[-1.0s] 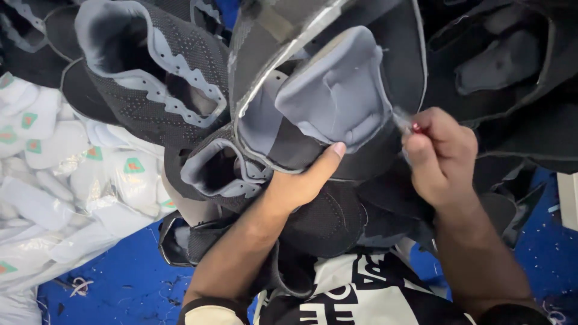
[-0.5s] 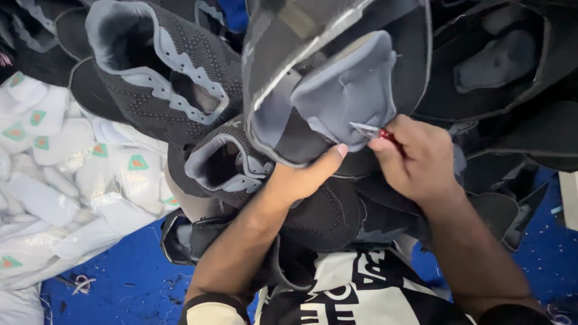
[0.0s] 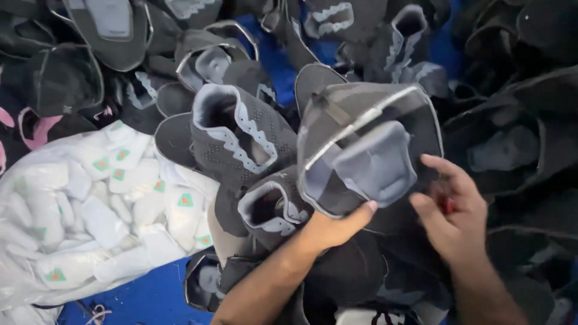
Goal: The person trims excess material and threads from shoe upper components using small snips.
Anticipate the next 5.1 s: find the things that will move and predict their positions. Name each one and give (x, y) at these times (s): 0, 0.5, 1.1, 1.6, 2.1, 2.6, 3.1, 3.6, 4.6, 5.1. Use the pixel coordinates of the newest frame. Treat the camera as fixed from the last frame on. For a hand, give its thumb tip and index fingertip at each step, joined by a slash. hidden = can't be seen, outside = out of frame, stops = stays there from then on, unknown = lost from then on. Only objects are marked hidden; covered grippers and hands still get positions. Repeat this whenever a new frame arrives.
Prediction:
black knit shoe upper with gray lining: (372, 153) (377, 161) (394, 182) (405, 183) (394, 200) (397, 199) (396, 194) (400, 206) (400, 194) (399, 195)
red-handled thread snips: (445, 200) (448, 186) (439, 178) (463, 209) (451, 205) (423, 205) (440, 202) (417, 202) (414, 213) (449, 215)
left hand: (371, 203)/(363, 160) (389, 230)/(385, 181) (365, 208)/(331, 136) (373, 213)/(335, 135) (373, 189)/(355, 143) (381, 190)/(359, 143) (379, 188)/(358, 140) (390, 209)/(376, 149) (379, 193)/(365, 143) (375, 189)/(358, 142)
right hand: (416, 198)/(427, 165) (419, 183)/(421, 172) (423, 172)/(449, 188) (434, 186)/(452, 206) (436, 209)/(452, 206) (407, 216)/(431, 206) (422, 209)/(451, 201) (410, 209)/(425, 206) (400, 225)/(427, 214) (439, 215)/(450, 208)

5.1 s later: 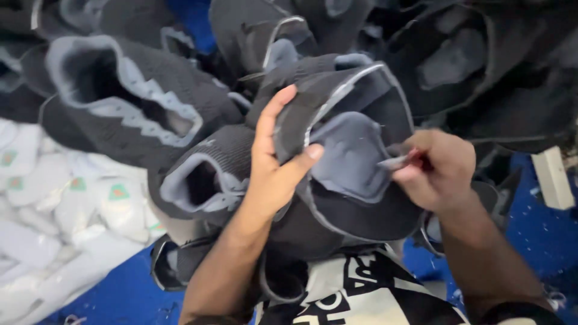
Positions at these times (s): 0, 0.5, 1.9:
black knit shoe upper with gray lining: (348, 152) (351, 138) (310, 124)
red-handled thread snips: (405, 160) (442, 137) (395, 156)
left hand: (320, 150)/(290, 95) (301, 153)/(268, 92) (282, 167)/(301, 132)
right hand: (394, 163)/(405, 150) (422, 159)/(414, 129) (379, 170)/(403, 149)

